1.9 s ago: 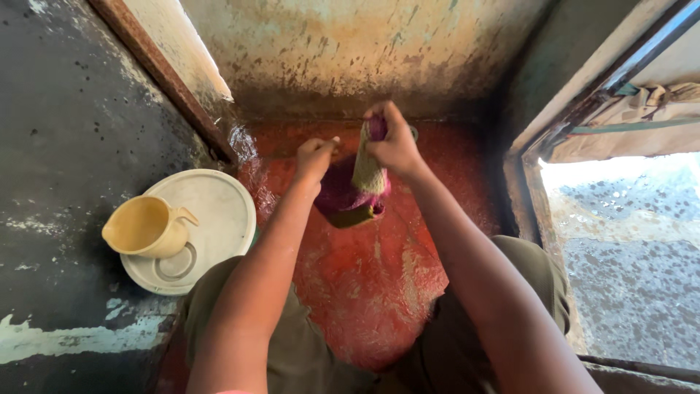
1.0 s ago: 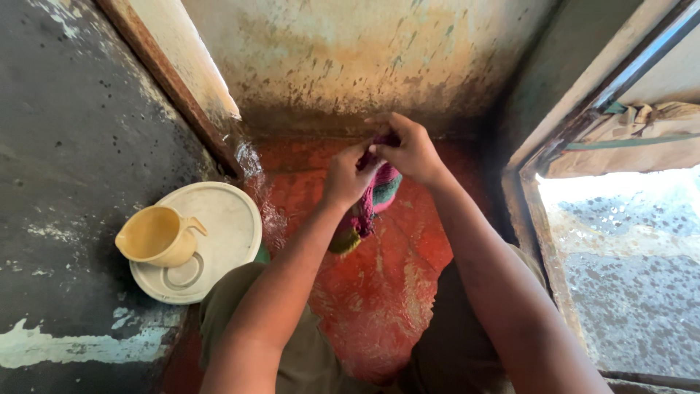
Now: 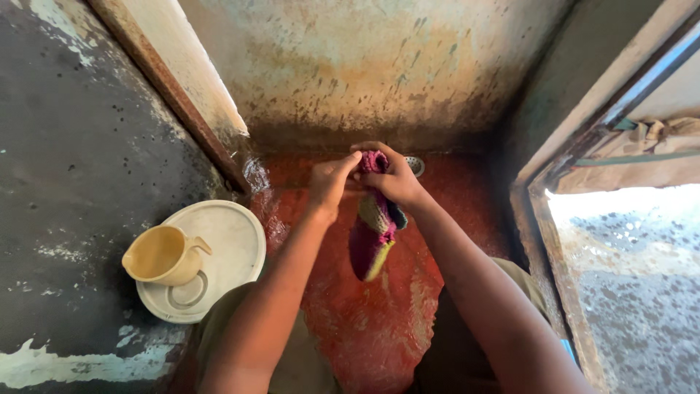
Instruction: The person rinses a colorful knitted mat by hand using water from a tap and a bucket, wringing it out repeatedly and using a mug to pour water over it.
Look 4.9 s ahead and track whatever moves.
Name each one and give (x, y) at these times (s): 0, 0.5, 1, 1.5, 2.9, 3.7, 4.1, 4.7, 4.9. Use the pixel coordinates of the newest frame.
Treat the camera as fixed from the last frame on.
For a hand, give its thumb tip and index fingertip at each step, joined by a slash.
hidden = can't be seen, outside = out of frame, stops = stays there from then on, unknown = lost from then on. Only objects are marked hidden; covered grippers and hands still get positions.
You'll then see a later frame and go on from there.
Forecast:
round multicolored knitted mat: (375, 217) (374, 206) (375, 225) (382, 232) (367, 230) (363, 211) (361, 224) (376, 202) (384, 193)
left hand: (354, 157)/(360, 162) (355, 158)/(359, 159) (367, 178)/(367, 157) (400, 228)/(390, 175) (372, 189)/(370, 185) (367, 183)/(357, 177) (370, 181)/(360, 168) (385, 218)/(379, 169) (391, 222)/(365, 153)
right hand: (363, 180)/(356, 149) (374, 130)/(380, 144) (360, 160)/(361, 164) (362, 173)/(368, 171) (348, 247)/(379, 170) (348, 212)/(350, 189) (343, 210)/(345, 204) (369, 195)/(368, 178) (375, 185)/(373, 166)

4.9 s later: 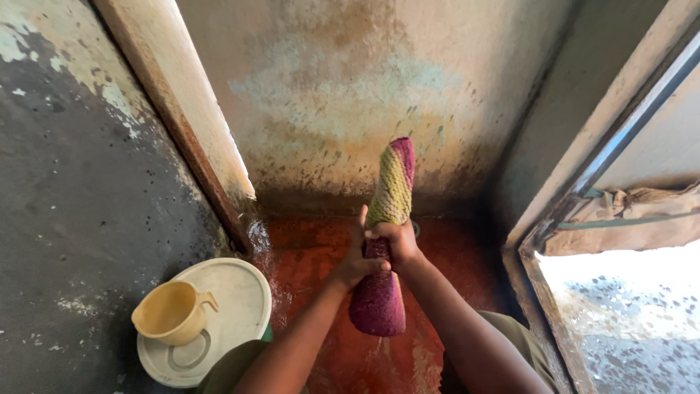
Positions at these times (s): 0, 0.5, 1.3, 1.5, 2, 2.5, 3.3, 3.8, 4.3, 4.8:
round multicolored knitted mat: (383, 241) (385, 235) (383, 227) (388, 227) (354, 214) (328, 223) (351, 222) (352, 222) (332, 214) (337, 222)
left hand: (389, 266)/(366, 204) (398, 273)/(398, 252) (397, 261)/(392, 251) (396, 259)/(387, 248) (372, 227)/(378, 217) (354, 224)/(356, 232) (369, 228)/(367, 216) (366, 226)/(365, 215) (343, 208)/(345, 210) (339, 211)/(341, 214)
right hand: (375, 233)/(373, 216) (369, 247)/(376, 233) (367, 237)/(376, 230) (366, 237)/(376, 227) (355, 240)/(368, 201) (349, 267)/(366, 223) (348, 261)/(352, 241) (356, 263)/(352, 247) (351, 253)/(371, 213) (346, 260)/(349, 227)

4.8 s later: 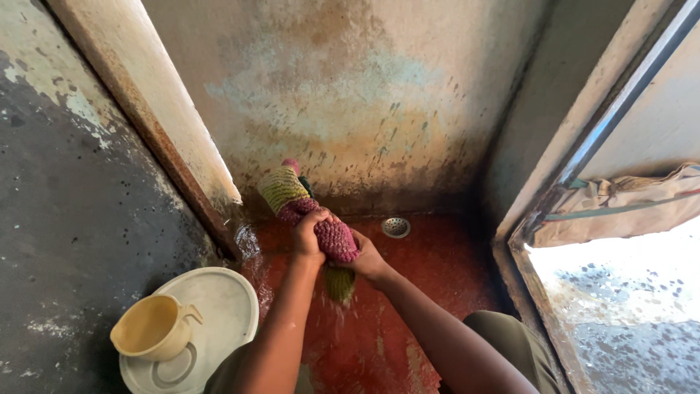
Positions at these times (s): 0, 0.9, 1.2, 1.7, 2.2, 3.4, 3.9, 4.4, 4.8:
round multicolored knitted mat: (320, 224) (318, 226) (306, 214) (297, 217) (304, 214) (295, 218) (293, 217) (299, 215) (320, 219)
left hand: (322, 213)/(325, 217) (319, 221)/(316, 211) (315, 213)/(313, 206) (295, 204)/(298, 207) (309, 208)/(306, 205) (298, 213)/(297, 208) (291, 203)/(299, 202) (291, 205)/(308, 196) (328, 203)/(332, 202)
right hand: (331, 263)/(334, 230) (332, 271)/(327, 251) (327, 246)/(330, 224) (322, 253)/(369, 218) (332, 238)/(332, 230) (321, 249)/(324, 243) (330, 268)/(334, 223) (364, 239)/(357, 213) (350, 256)/(346, 209)

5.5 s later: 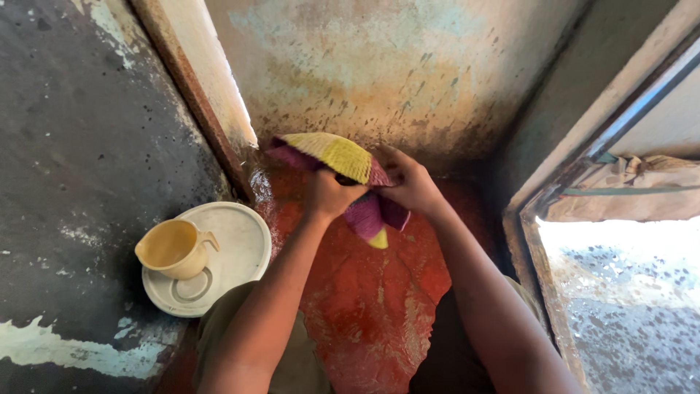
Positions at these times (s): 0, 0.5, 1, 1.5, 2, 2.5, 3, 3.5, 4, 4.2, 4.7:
round multicolored knitted mat: (345, 175) (359, 183) (373, 197) (372, 203) (382, 183) (379, 217) (366, 245) (366, 245) (366, 245) (366, 245) (369, 237)
left hand: (369, 182)/(357, 166) (338, 157)/(332, 175) (330, 152)/(327, 146) (317, 151)/(314, 148) (322, 155)/(308, 149) (333, 162)/(323, 155) (318, 141)/(306, 147) (348, 168)/(340, 173) (335, 256)/(330, 267) (332, 279)/(328, 285) (342, 272)/(337, 277)
right hand: (380, 185)/(384, 145) (395, 153)/(399, 151) (423, 158)/(421, 156) (430, 167)/(433, 165) (453, 157)/(455, 158) (449, 171)/(447, 172) (480, 191)/(471, 189) (427, 201)/(430, 196) (404, 230)/(403, 230) (397, 254)/(394, 260) (374, 273)/(375, 279)

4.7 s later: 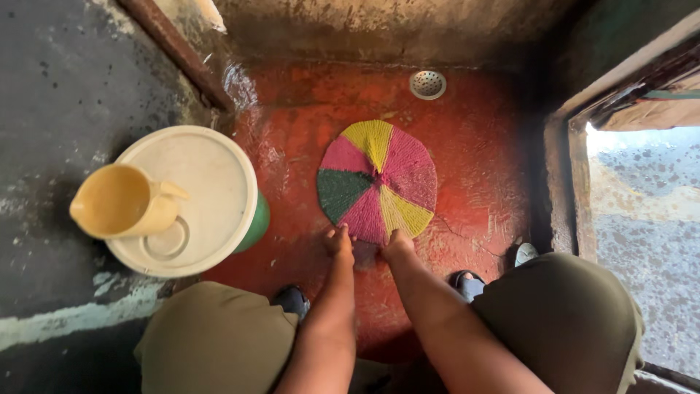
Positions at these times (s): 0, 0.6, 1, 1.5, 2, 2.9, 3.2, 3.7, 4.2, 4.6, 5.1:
round multicolored knitted mat: (377, 182) (375, 183) (385, 197) (391, 222) (376, 224) stops
yellow plastic mug: (125, 204) (125, 204) (125, 204) (125, 204) (125, 204) (98, 190) (60, 199) outside outside outside outside
left hand: (345, 221)/(339, 225) (347, 222)/(345, 231) (370, 249)/(372, 258) (379, 281)/(377, 289) (350, 228)/(342, 226) (120, 223)/(99, 226) (72, 221)/(43, 211) outside outside outside outside
right hand: (381, 223)/(382, 228) (388, 228)/(394, 234) (411, 234)/(420, 240) (421, 253)/(432, 263) (382, 201)/(398, 205) (183, 223)/(171, 213) (192, 212)/(183, 200) (208, 211)/(205, 211) (220, 190)/(215, 190) (235, 180)/(233, 180) (249, 174)/(247, 177)

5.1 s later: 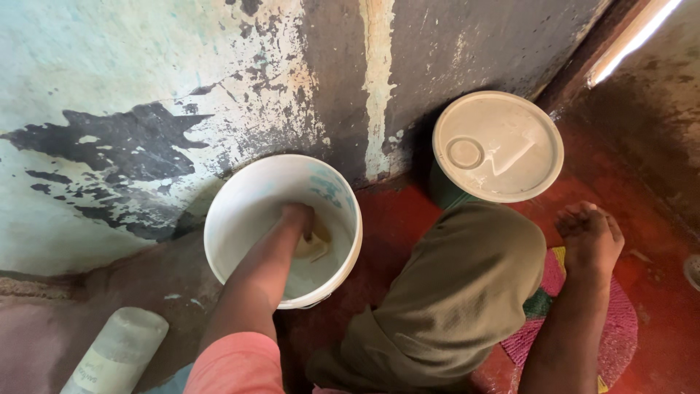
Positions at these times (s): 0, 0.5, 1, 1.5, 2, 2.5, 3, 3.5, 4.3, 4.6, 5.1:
round multicolored knitted mat: (552, 312) (552, 312) (552, 312) (552, 312) (552, 312) (552, 312) (552, 312) (552, 312) (552, 312) (550, 328) (571, 315)
yellow plastic mug: (312, 241) (302, 221) (388, 116) (633, 302) (518, 357) (527, 338) (552, 202) (460, 140) (451, 150) stops
left hand: (306, 242)/(305, 219) (287, 224)/(287, 211) (393, 159)/(375, 122) (638, 320)/(640, 278) (542, 360)/(538, 341) (564, 320)/(553, 324) (564, 205)/(572, 191) (507, 168)/(487, 161) (529, 289)/(518, 279) (496, 303)/(483, 302) (515, 305)/(504, 310)
right hand: (593, 208)/(587, 208) (629, 222)/(623, 219) (686, 276)/(675, 269) outside (568, 338)/(555, 342) (555, 310)/(552, 312) outside outside (530, 371)/(525, 367) (528, 371)/(524, 370) (601, 341)/(606, 340)

